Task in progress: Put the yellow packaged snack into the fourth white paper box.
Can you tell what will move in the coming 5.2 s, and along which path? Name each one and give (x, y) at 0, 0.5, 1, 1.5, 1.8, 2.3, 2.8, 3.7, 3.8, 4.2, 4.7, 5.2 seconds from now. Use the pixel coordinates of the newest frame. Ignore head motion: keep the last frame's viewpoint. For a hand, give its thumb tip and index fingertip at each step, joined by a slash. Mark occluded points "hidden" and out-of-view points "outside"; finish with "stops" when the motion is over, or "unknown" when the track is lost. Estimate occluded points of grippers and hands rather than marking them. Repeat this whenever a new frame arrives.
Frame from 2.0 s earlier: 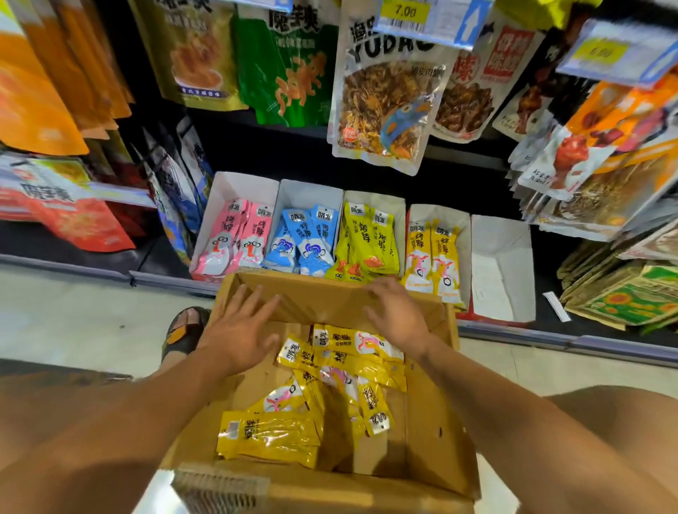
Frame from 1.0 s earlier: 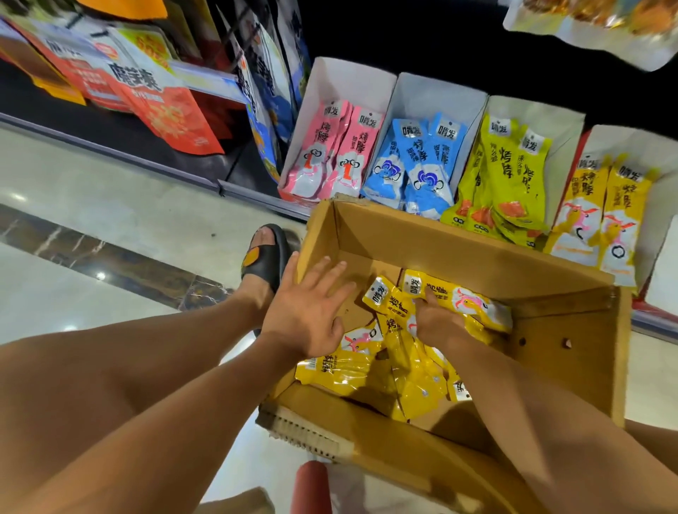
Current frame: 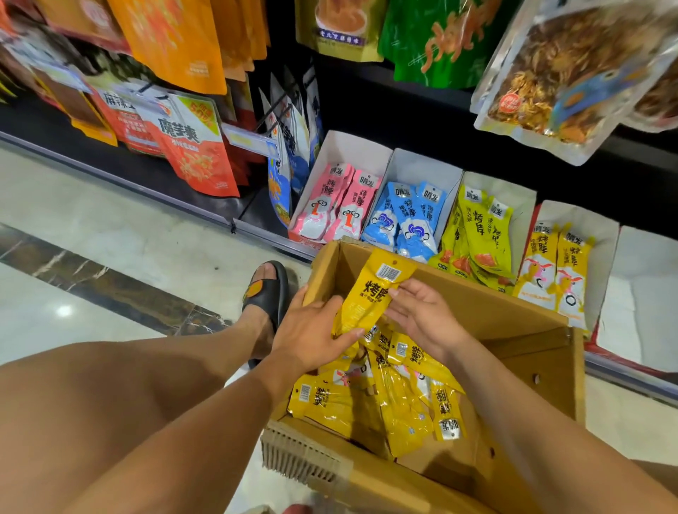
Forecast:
yellow snack packet: (370, 298) (363, 295) (361, 296) (357, 308) (402, 261) (452, 239) (441, 258) (468, 273) (461, 274) (462, 270) (497, 275) (480, 265)
yellow snack packet: (427, 362) (417, 357) (416, 365) (447, 332) (491, 277) (495, 278) (516, 275) (482, 272) (486, 288) (490, 275) (552, 269) (559, 276)
left hand: (363, 324)/(344, 310) (354, 321)/(335, 311) (351, 322)/(333, 310) (357, 316)/(341, 305) (407, 274)/(397, 252) (481, 227)/(485, 247) (466, 223)/(465, 217) (497, 243)/(498, 220) (481, 233)/(489, 218) (489, 235)/(489, 222) (509, 260)/(510, 244) (486, 244)/(494, 238)
right hand: (388, 295)/(380, 285) (415, 357)/(408, 335) (411, 363)/(414, 347) (447, 309)/(449, 295) (538, 232)/(532, 222) (601, 210)/(561, 217) (555, 236)/(550, 232) (527, 230)/(515, 212) (524, 234)/(514, 211) (486, 292)/(516, 228) (562, 281)/(580, 242) (568, 285)/(578, 261)

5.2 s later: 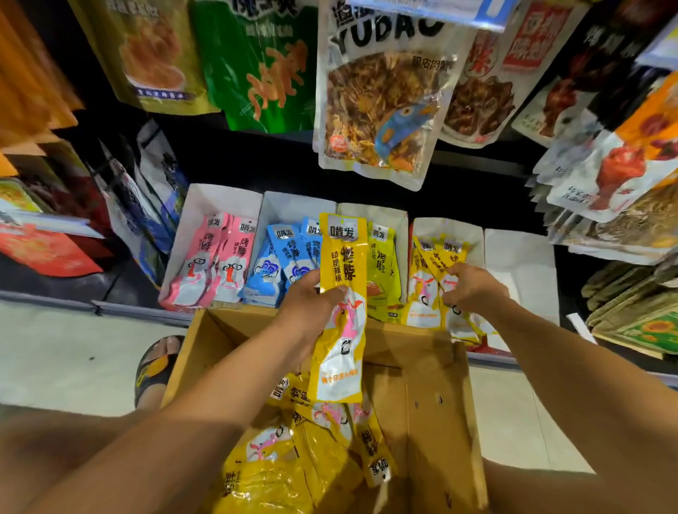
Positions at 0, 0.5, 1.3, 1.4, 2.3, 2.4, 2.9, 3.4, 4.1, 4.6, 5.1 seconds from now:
yellow snack packet: (341, 309) (339, 307) (387, 289) (421, 278) (438, 284) stops
yellow snack packet: (445, 286) (445, 288) (459, 307) stops
yellow snack packet: (263, 484) (263, 484) (263, 484) (263, 484) (263, 484) (263, 484) (263, 484) (263, 484) (255, 498) (272, 448) (259, 422)
left hand: (342, 287)/(348, 279) (341, 288)/(347, 279) (346, 300)/(343, 280) (343, 333)/(339, 298) (322, 368)/(331, 324) (318, 374)/(326, 329) (229, 465)/(236, 410) outside/(203, 475) (190, 513)/(202, 465) (198, 509)/(195, 442) (212, 431)/(227, 438)
right hand: (446, 298)/(452, 271) (435, 300)/(436, 271) (373, 301)/(396, 264) (401, 287)/(426, 261) (421, 302)/(435, 297) (415, 312)/(428, 309) (348, 415)/(358, 379) (287, 509)/(286, 469) (272, 496)/(270, 494) (290, 450)/(290, 464) (276, 422)/(269, 428)

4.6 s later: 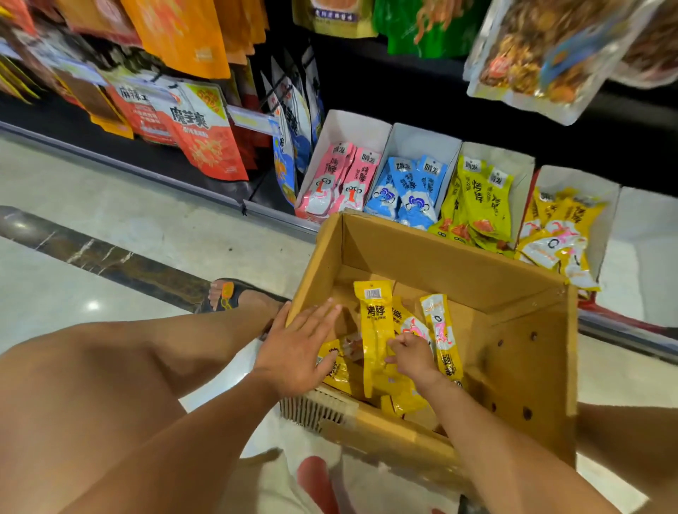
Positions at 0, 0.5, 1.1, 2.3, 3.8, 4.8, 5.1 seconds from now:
yellow snack packet: (376, 337) (385, 303) (330, 265) (313, 262) (429, 245) (544, 244) (534, 246)
yellow snack packet: (337, 367) (337, 367) (337, 367) (344, 376) (551, 253) outside (651, 251)
left hand: (336, 349)/(334, 305) (362, 290)/(360, 306) (331, 272)/(332, 268) (315, 267)/(316, 268) (432, 219)/(450, 233) (542, 235)/(536, 239) (533, 237)/(518, 231)
right hand: (391, 342)/(392, 350) (401, 304)/(395, 307) (395, 316)/(389, 313) (363, 374)/(363, 382) (517, 252)/(514, 251) (668, 273)/(671, 264) (645, 273)/(642, 264)

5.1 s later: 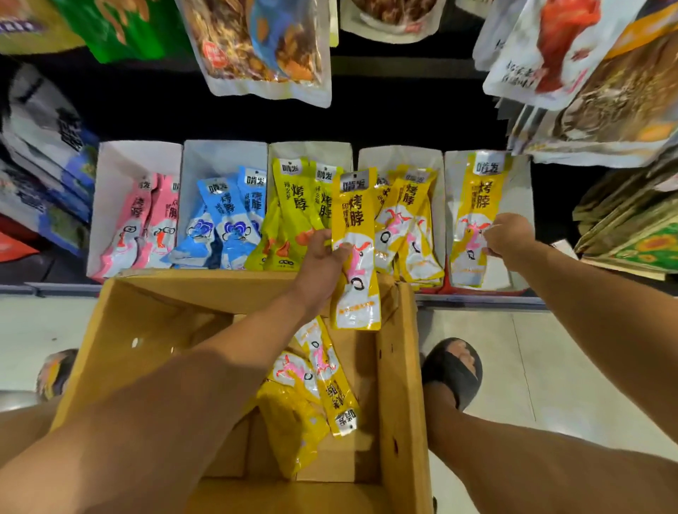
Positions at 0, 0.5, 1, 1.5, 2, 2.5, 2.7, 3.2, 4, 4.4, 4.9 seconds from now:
yellow snack packet: (356, 250) (356, 251) (362, 240) (366, 217) (487, 226) (482, 239) stops
yellow snack packet: (478, 219) (457, 241) stops
left hand: (348, 242)/(339, 236) (350, 249)/(349, 240) (356, 235)/(354, 230) (352, 228)/(347, 219) (344, 260)/(346, 238) (342, 260)/(346, 239) (342, 260)/(346, 239) (341, 260)/(343, 242) (282, 289)/(281, 251) (175, 423)/(185, 376) (119, 471)/(124, 425)
right hand: (486, 240)/(486, 229) (470, 267)/(458, 256) (405, 224)/(403, 209) (370, 255)/(381, 206) (474, 238)/(494, 232) (488, 263)/(483, 261) (486, 269)/(478, 264) (478, 272)/(468, 257) (377, 256)/(380, 219) (288, 352)/(302, 315) (274, 439)/(283, 399)

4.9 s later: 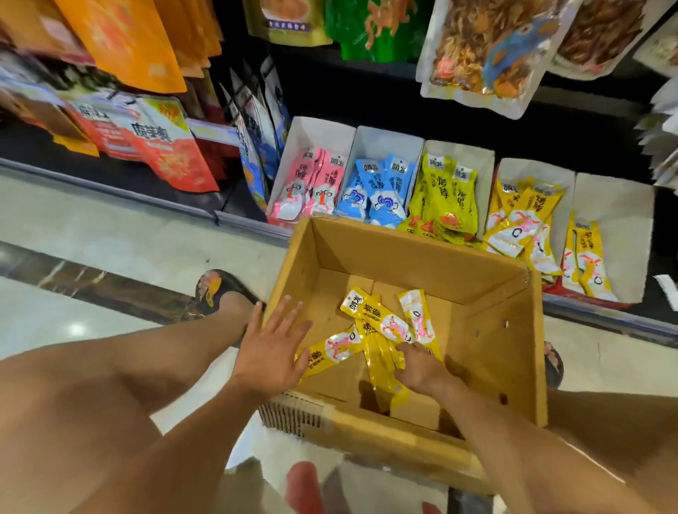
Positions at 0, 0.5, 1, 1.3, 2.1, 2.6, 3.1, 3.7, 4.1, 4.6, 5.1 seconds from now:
yellow snack packet: (332, 351) (325, 362) (340, 381) (343, 388) (374, 308) (343, 300) (327, 313) (322, 319) (330, 308) (352, 273) (391, 275)
yellow snack packet: (382, 366) (382, 366) (382, 366) (382, 366) (382, 366) (382, 366) (382, 366) (384, 359) (390, 326) (389, 286) (434, 275)
left hand: (307, 351)/(304, 324) (307, 355)/(309, 332) (312, 347)/(307, 312) (311, 347)/(307, 314) (342, 317)/(333, 298) (341, 318)/(343, 307) (326, 317)/(327, 308) (322, 321)/(323, 313) (329, 316)/(331, 303) (379, 285)/(378, 276) (421, 273)/(421, 258)
right hand: (395, 371)/(399, 345) (342, 351)/(333, 337) (347, 379)/(349, 364) (355, 383)/(361, 391) (385, 329)/(382, 334) (385, 332)/(379, 333) (399, 377)/(404, 358) (399, 367)/(401, 370) (408, 336)/(407, 339) (409, 306)/(407, 306) (424, 306)/(445, 268)

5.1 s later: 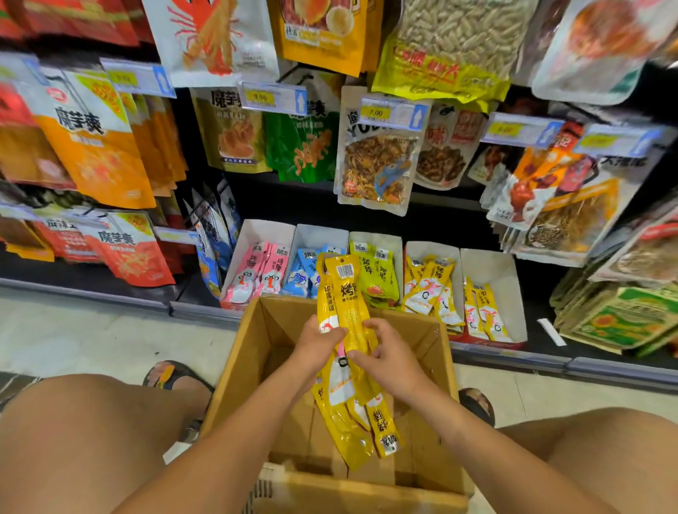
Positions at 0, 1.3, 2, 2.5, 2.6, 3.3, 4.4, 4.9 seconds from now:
yellow snack packet: (333, 341) (357, 327) (420, 306) (421, 300) (420, 300) (419, 302) (472, 289) (500, 307)
yellow snack packet: (355, 329) (396, 322) (482, 304) (493, 298) (489, 298) (474, 305) (486, 294) (486, 294)
left hand: (345, 329)/(345, 317) (378, 315)/(374, 306) (426, 301)/(424, 296) (425, 299)/(424, 298) (420, 300)/(421, 298) (418, 301)/(420, 298) (425, 302)/(425, 287) (431, 309)/(427, 298)
right hand: (347, 352)/(362, 322) (395, 324)/(389, 320) (491, 307)/(492, 308) (504, 311)/(502, 307) (500, 311)/(498, 309) (475, 324)/(467, 316) (476, 306)/(484, 291) (497, 311)/(508, 307)

